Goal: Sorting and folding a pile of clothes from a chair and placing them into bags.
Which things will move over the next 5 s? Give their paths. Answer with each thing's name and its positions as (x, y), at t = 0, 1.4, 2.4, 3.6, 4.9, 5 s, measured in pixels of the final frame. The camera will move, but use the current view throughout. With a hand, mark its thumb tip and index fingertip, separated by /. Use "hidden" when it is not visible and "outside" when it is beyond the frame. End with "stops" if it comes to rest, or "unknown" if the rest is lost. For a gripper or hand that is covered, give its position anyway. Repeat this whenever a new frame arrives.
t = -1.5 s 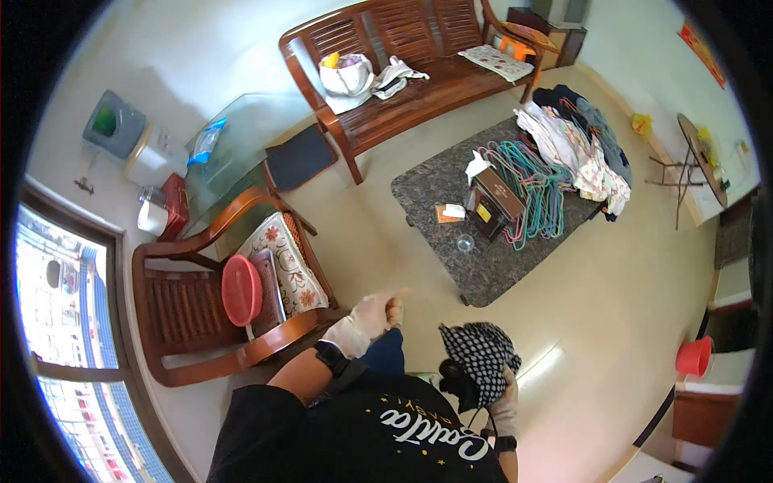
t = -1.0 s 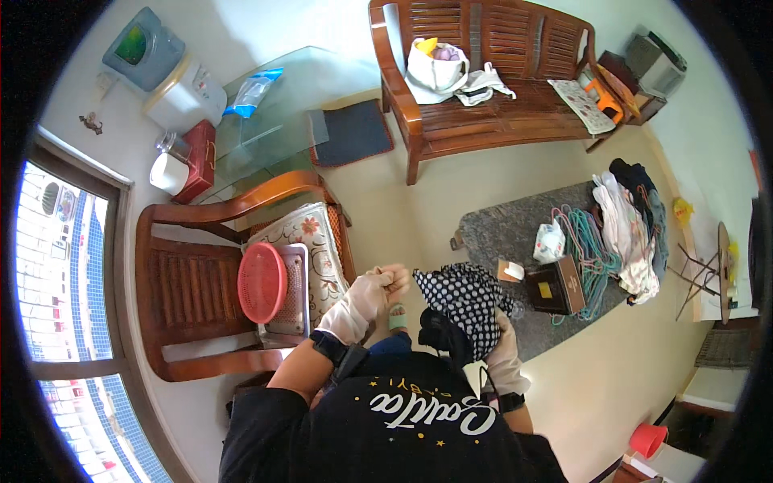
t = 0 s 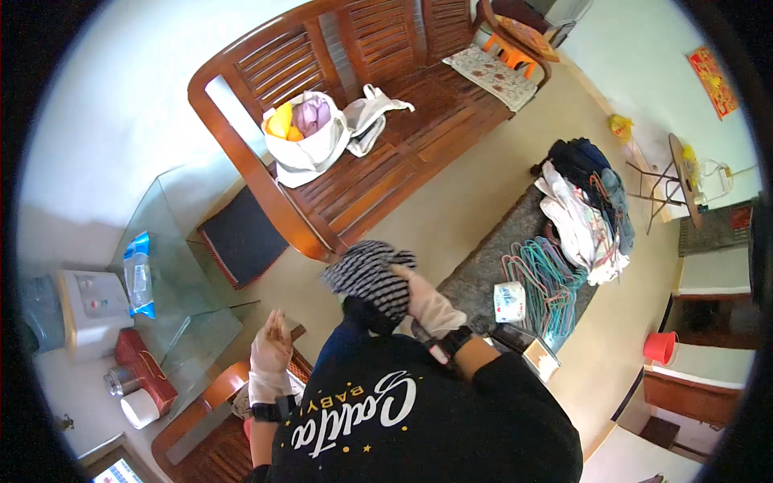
black and white polka-dot cloth: (370, 284) (534, 141) (515, 102) (539, 82) (478, 62) (509, 58)
floral seat cushion: (492, 75) (492, 75) (492, 75) (497, 87) (440, 75) (441, 77)
left hand: (268, 323)/(273, 310) (306, 94)/(309, 101) (478, 61)/(478, 68) (498, 85)/(496, 81) (447, 84)/(442, 89) (447, 84)/(442, 90)
right hand: (392, 266)/(380, 274) (547, 138)/(537, 137) (527, 104)/(525, 102) (548, 76)/(543, 83) (498, 65)/(494, 64) (513, 71)/(512, 70)

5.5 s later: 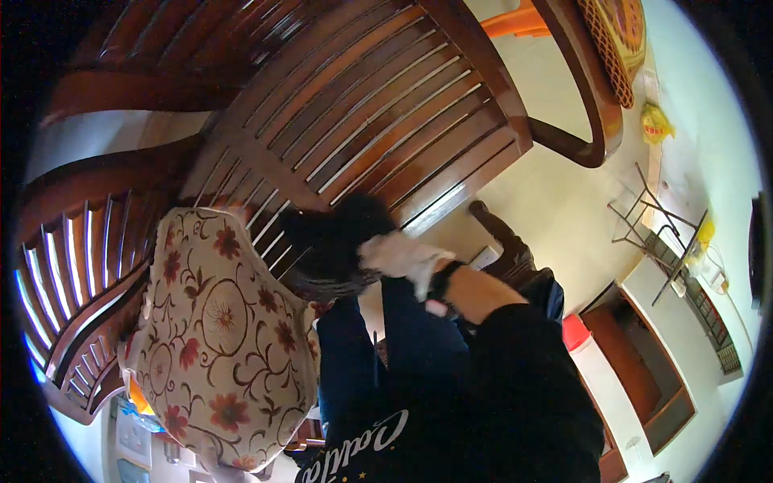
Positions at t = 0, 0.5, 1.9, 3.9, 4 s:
black and white polka-dot cloth: (332, 245) (444, 139) (495, 223) (172, 255) (172, 259)
floral seat cushion: (226, 338) (242, 348) (397, 116) (330, 140) (330, 140)
small white backpack: (175, 291) (175, 291) (175, 291) (208, 356) (208, 364)
left hand: (227, 435)/(225, 426) (224, 438)/(224, 430) (373, 207)/(354, 193) (232, 392)/(226, 390) (231, 403)/(225, 402)
right hand: (369, 262)/(368, 259) (409, 187)/(404, 170) (515, 227)/(509, 204) (184, 263)/(169, 260) (170, 272)/(162, 271)

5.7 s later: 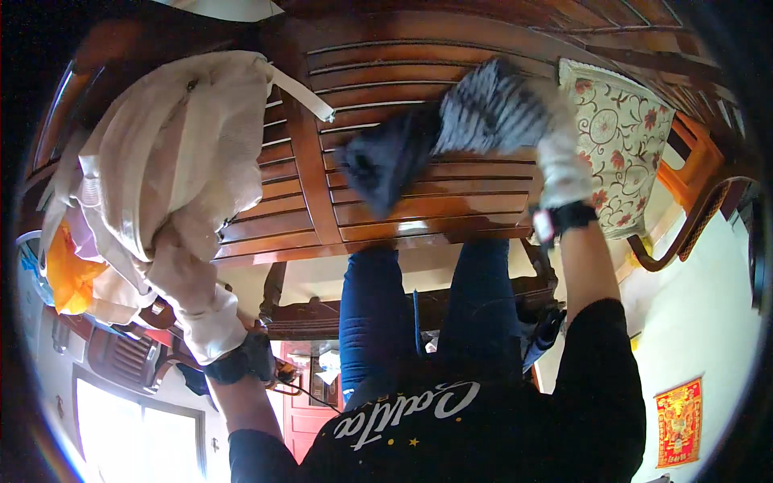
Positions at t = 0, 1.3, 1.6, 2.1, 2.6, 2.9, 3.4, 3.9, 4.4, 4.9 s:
black and white polka-dot cloth: (465, 123) (315, 229) (208, 261) (292, 313) (275, 310) (255, 320) (249, 324) (236, 333) (232, 345) (211, 322)
small white backpack: (175, 157) (220, 191) stops
small brown cord: hidden (178, 227) (178, 227) (178, 227) (178, 227) (178, 227) (202, 223) (159, 363) (120, 300) hidden
left hand: (191, 221)/(173, 209) (268, 299)/(236, 283) (277, 337)/(262, 323) (311, 333)/(286, 317) (274, 332)/(265, 315) (255, 338)/(248, 325) (246, 338)/(237, 322) (232, 345)/(223, 328) (233, 355)/(224, 340) (213, 368)/(207, 345)
right hand: (531, 104)/(527, 100) (346, 220)/(335, 193) (246, 250)/(233, 247) (322, 338)/(305, 328) (253, 226)/(259, 209) (222, 201)/(219, 181) (223, 218)/(232, 214) (160, 356)/(159, 354) (213, 363)/(173, 321) (211, 319)/(188, 305)

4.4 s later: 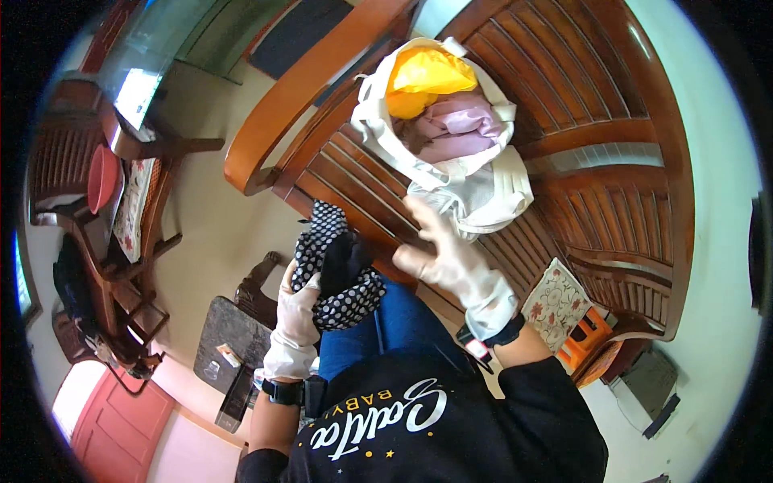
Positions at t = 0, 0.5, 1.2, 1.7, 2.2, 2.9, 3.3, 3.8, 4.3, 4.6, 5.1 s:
black and white polka-dot cloth: (335, 268) (333, 233) (301, 185) (303, 199) (335, 171) (252, 122) (370, 6) (302, 215) (360, 129) (390, 178) (422, 244)
left hand: (324, 277)/(321, 258) (313, 265)/(293, 243) (311, 272)/(309, 262) (301, 270)/(301, 262) (308, 275)/(309, 267) (276, 261)/(276, 251) (291, 256)/(292, 246) (297, 261)/(297, 253) (304, 277)/(305, 271) (309, 268)/(311, 263) (317, 251)/(313, 241)
right hand: (404, 257)/(415, 201) (350, 231)/(331, 200) (307, 209)/(294, 196) (301, 199)/(288, 192) (337, 181)/(330, 165) (273, 115)/(254, 91) (367, 16)/outside (324, 227)/(302, 208) (357, 116)/(359, 90) (394, 209)/(391, 177) (414, 258)/(424, 230)

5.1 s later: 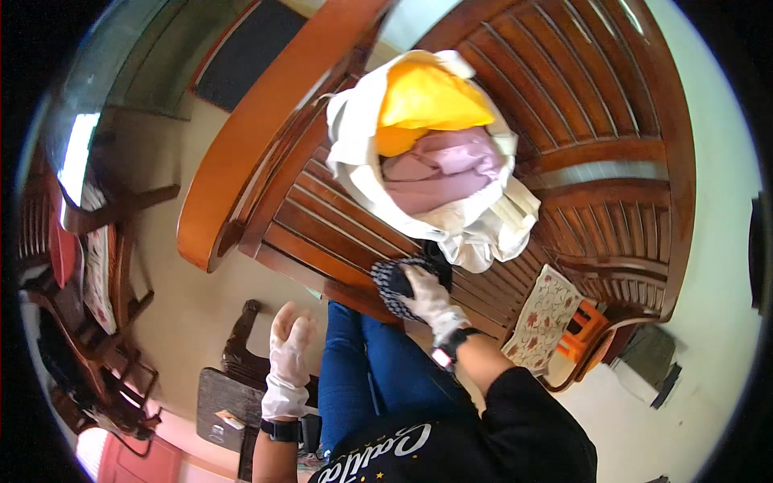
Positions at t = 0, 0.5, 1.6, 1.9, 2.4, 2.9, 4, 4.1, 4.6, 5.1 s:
small white backpack: (495, 232) (483, 220) (469, 219) (471, 231) (507, 271) (524, 275) stops
white tote bag with yellow and lilac contents: (423, 145) (423, 145) (423, 145) (423, 145) (423, 145) (400, 134) (565, 351) (577, 362) (607, 346) (585, 313)
left hand: (301, 321)/(293, 306) (316, 305)/(298, 280) (359, 295)/(346, 275) (350, 281)/(337, 260) (368, 198)/(355, 190) (332, 193)/(332, 170) (539, 304)/(536, 284) (557, 342)/(556, 320) (566, 356)/(571, 351) (553, 335)/(560, 327)
right hand: (403, 297)/(408, 266) (490, 223)/(515, 205) (475, 251)/(496, 235) (488, 263)/(494, 260) (519, 296)/(523, 289) (508, 172)/(511, 157) (562, 362)/(559, 352) (570, 370)/(568, 361) (621, 356)/(618, 348) (595, 315)/(590, 311)

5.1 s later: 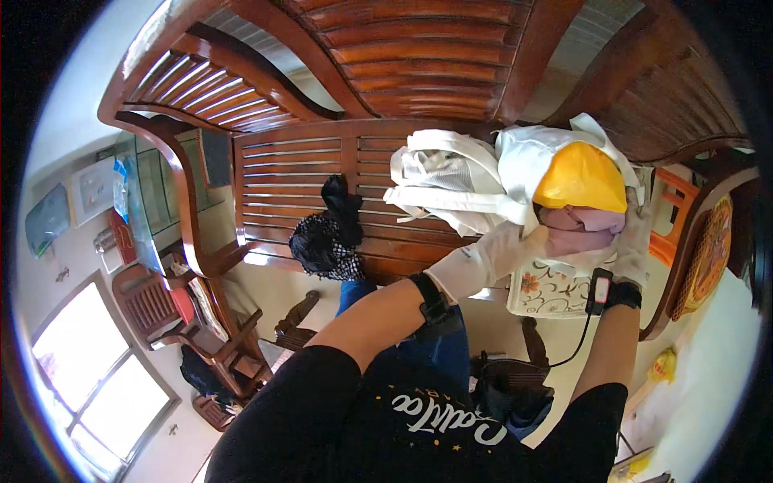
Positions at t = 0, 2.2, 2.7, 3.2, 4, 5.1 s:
black and white polka-dot cloth: (329, 235) (267, 181) (247, 165) (434, 148) (278, 241) (229, 296)
white tote bag with yellow and lilac contents: (570, 193) (400, 167) (400, 167) (400, 167) (400, 167) hidden
left hand: (530, 251)/(544, 233) (266, 289)/(274, 287) (275, 289)/(284, 287) (290, 286)/(298, 286) (272, 288)/(279, 284) (220, 344)/(222, 336)
right hand: (631, 190)/(631, 186) (286, 173)/(277, 165) (245, 166)/(245, 165) (449, 146)/(455, 146) (298, 254)/(289, 247) (221, 296)/(227, 285)

